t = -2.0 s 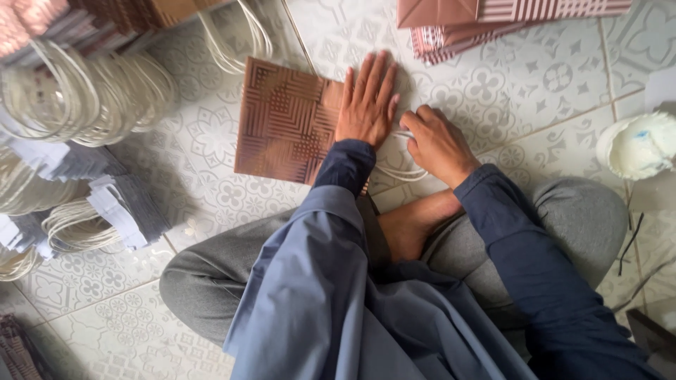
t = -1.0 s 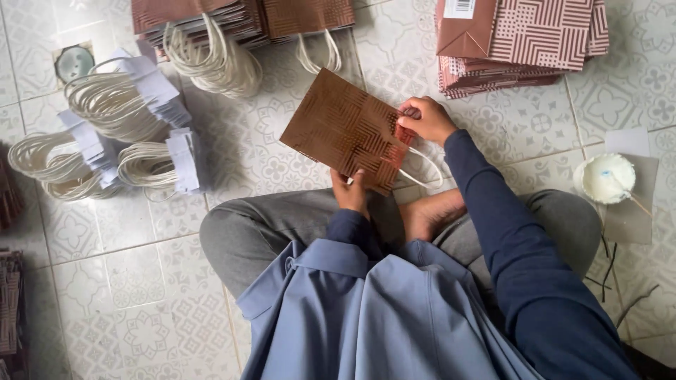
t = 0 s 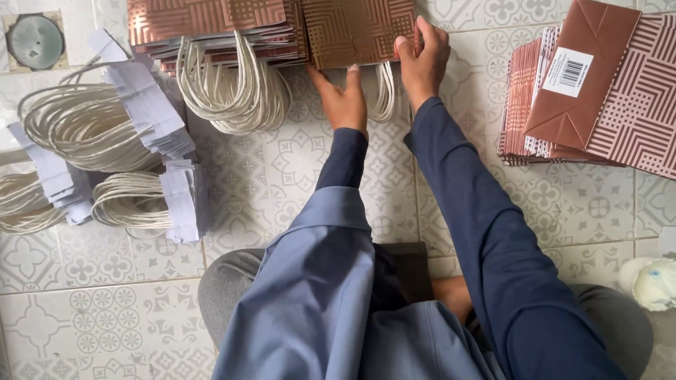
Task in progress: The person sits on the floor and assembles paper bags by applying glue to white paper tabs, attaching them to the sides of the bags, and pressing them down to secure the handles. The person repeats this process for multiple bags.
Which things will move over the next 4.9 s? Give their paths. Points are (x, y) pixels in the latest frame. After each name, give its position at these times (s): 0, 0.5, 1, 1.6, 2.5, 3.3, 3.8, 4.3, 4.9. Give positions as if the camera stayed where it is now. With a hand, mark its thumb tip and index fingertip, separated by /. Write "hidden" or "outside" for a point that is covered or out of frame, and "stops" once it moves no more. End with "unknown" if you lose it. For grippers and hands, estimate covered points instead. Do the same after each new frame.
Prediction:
copper patterned paper bag: (359, 19) (382, 22) stops
copper patterned paper bag with barcode: (618, 90) (618, 90) (617, 85) (601, 96) (399, 171) (408, 165) stops
white cord handle with paper tab: hidden hidden hidden hidden hidden hidden (325, 225) (569, 226) (565, 221)
left hand: (353, 65)/(307, 63) (393, 72)/(358, 48) (522, 92)/(522, 71) (491, 129)/(492, 100) (261, 203)/(241, 187) (110, 229)/(96, 225) (277, 205)/(276, 192) (516, 196)/(521, 186) (528, 239)/(571, 209)
right hand: (403, 40)/(422, 17) (465, 90)/(492, 45) outside outside (390, 250)/(382, 224) (195, 233)/(196, 194) (381, 228)/(383, 221) outside outside

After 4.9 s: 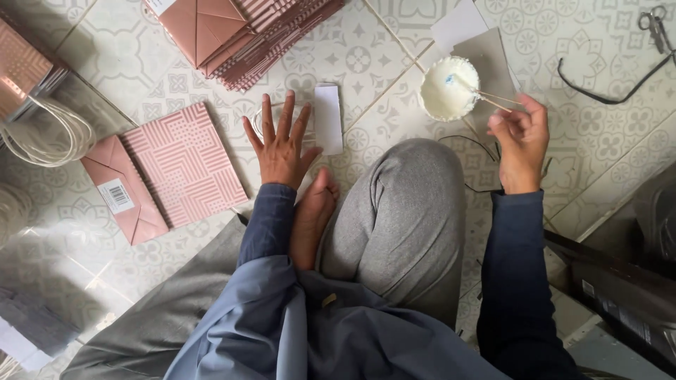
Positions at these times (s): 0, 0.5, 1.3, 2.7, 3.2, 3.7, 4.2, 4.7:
white cord handle with paper tab: (311, 121) (313, 116) (315, 118) (315, 118) (315, 118) (315, 118) (355, 72) (340, 68)
white cord handle with paper tab: hidden hidden hidden hidden hidden hidden (297, 119) (313, 115)
wooden glue stick with blue tip: (486, 97) (484, 97) (480, 94) (348, 75) (365, 114) (367, 117) (412, 64) (470, 95)
left hand: (317, 152)/(309, 106) (323, 146)/(310, 102) (321, 142)/(309, 98) (328, 142)/(314, 103) (328, 141)/(315, 102) (327, 139)/(313, 104) (348, 90)/(362, 42) (323, 161)/(324, 148)
right hand: (495, 118)/(521, 99) (503, 106)/(508, 107) (494, 96)/(502, 100) (339, 77)/(346, 75) (355, 117)/(360, 113) (361, 116)/(362, 113) (446, 59)/(460, 66) (481, 85)/(483, 89)

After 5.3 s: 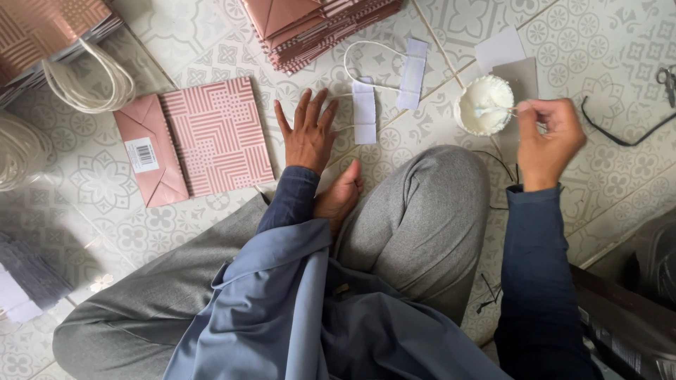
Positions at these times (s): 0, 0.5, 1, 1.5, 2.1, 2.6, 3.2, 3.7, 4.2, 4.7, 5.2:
white cord handle with paper tab: (346, 113) (341, 117) (338, 126) (339, 126) (340, 125) (339, 126) (339, 125) (339, 125) (340, 125) (336, 125) (333, 129)
wooden glue stick with blue tip: (511, 109) (388, 95) (371, 98) (362, 89) (363, 106) (376, 99) (384, 95) (389, 111) (394, 113) (511, 109) (513, 122)
left hand: (332, 132)/(336, 101) (338, 136)/(331, 99) (333, 145)/(325, 112) (336, 144)/(327, 111) (336, 144)/(328, 112) (335, 144)/(327, 113) (335, 146)/(327, 115) (334, 145)/(327, 113) (335, 144)/(326, 112) (335, 144)/(325, 110) (333, 146)/(319, 119)
right hand: (528, 105)/(530, 106) (393, 85)/(400, 84) (363, 99)/(367, 100) (361, 83)/(370, 85) (362, 96)/(366, 94) (385, 94)/(386, 83) (399, 101)/(392, 96) (403, 118)/(392, 112) (405, 112)/(399, 113) (520, 123)/(521, 119) (530, 142)/(515, 133)

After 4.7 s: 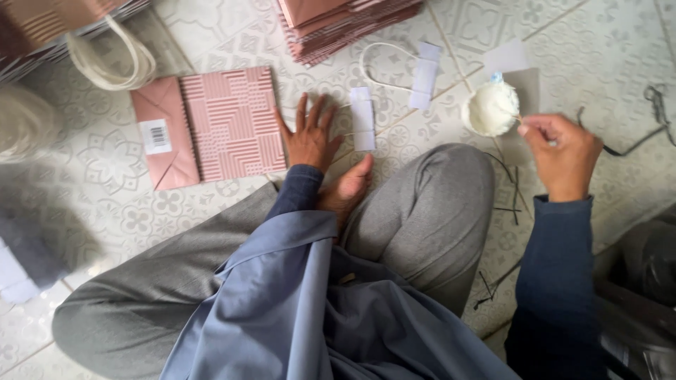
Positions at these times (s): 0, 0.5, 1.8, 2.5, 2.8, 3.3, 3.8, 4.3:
copper patterned paper bag with barcode: (208, 127) (208, 127) (210, 120) (197, 117) (195, 114) (192, 113) (200, 112) (202, 112)
white cord handle with paper tab: (344, 120) (344, 123) (317, 92) (289, 106) (289, 107) (290, 105) (292, 112) (294, 118)
wooden glue stick with blue tip: (515, 112) (515, 126) (507, 119) stops
left hand: (342, 139)/(335, 105) (343, 138)/(331, 111) (286, 139)/(241, 101) (247, 136)/(246, 133) (248, 135)/(244, 133) (246, 132)/(240, 135) (257, 132)/(252, 135) (262, 134)/(256, 137)
right hand: (523, 125)/(525, 121) (529, 146)/(516, 137) (327, 86)/(327, 80) (294, 95)/(292, 91) (292, 92)/(290, 90) (293, 96)/(291, 92) (298, 97)/(294, 95) (308, 96)/(297, 102)

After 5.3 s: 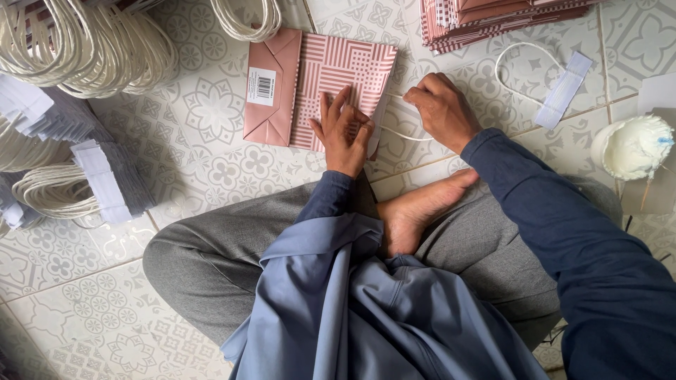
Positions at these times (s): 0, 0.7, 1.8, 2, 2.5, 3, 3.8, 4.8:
copper patterned paper bag with barcode: (319, 91) (319, 93) (319, 93) (319, 94) (319, 87) (315, 89) (266, 138) (311, 118)
white cord handle with paper tab: (545, 81) (545, 81) (545, 81) (545, 81) (545, 81) (545, 81) (545, 81) (572, 81)
left hand: (372, 125)/(367, 127) (372, 126)/(367, 128) (370, 130)/(367, 127) (374, 131)/(369, 108) (386, 87)/(384, 53) (393, 88)/(384, 51) (287, 152)/(281, 125) (384, 144)/(366, 100)
right hand: (416, 95)/(413, 103) (415, 93)/(410, 99) (425, 92)/(408, 94) (425, 92)/(407, 94) (424, 89)/(407, 88) (407, 67)/(388, 42) (336, 119)/(330, 116) (588, 108)/(596, 96)

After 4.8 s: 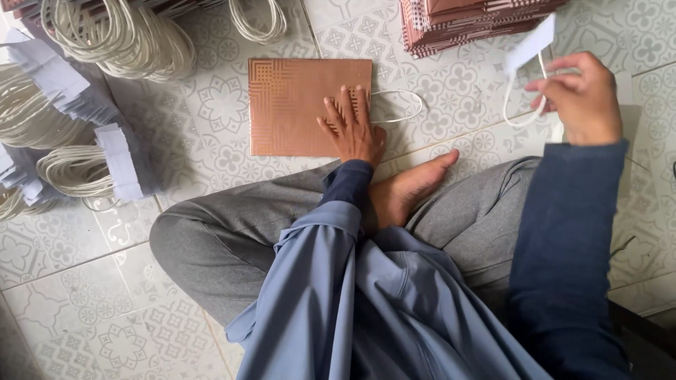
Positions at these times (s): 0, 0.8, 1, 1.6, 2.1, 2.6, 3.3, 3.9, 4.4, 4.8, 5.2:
white cord handle with paper tab: (528, 69) (391, 105) (389, 101) (388, 116) (387, 114) stops
white cord handle with paper tab: (395, 106) (395, 106) (395, 106) (395, 106) (395, 106) (395, 106) (395, 106) (395, 106) (395, 106) (393, 88) (391, 94)
left hand: (375, 133)/(359, 90) (350, 118)/(341, 94) (351, 116)/(343, 94) (357, 119)/(346, 94) (362, 123)/(347, 95) (363, 125)/(347, 95) (366, 78)/(362, 53) (363, 81)/(362, 56) (367, 85)/(362, 58) stops
right hand: (540, 83)/(545, 73) (406, 97)/(400, 94) (403, 81)/(396, 82) (407, 85)/(385, 89) (390, 90)/(390, 91) (390, 91)/(396, 89) (404, 83)/(387, 89) (393, 89)/(385, 87) (431, 76)/(413, 82) (407, 115)/(406, 115) (408, 124)/(401, 114)

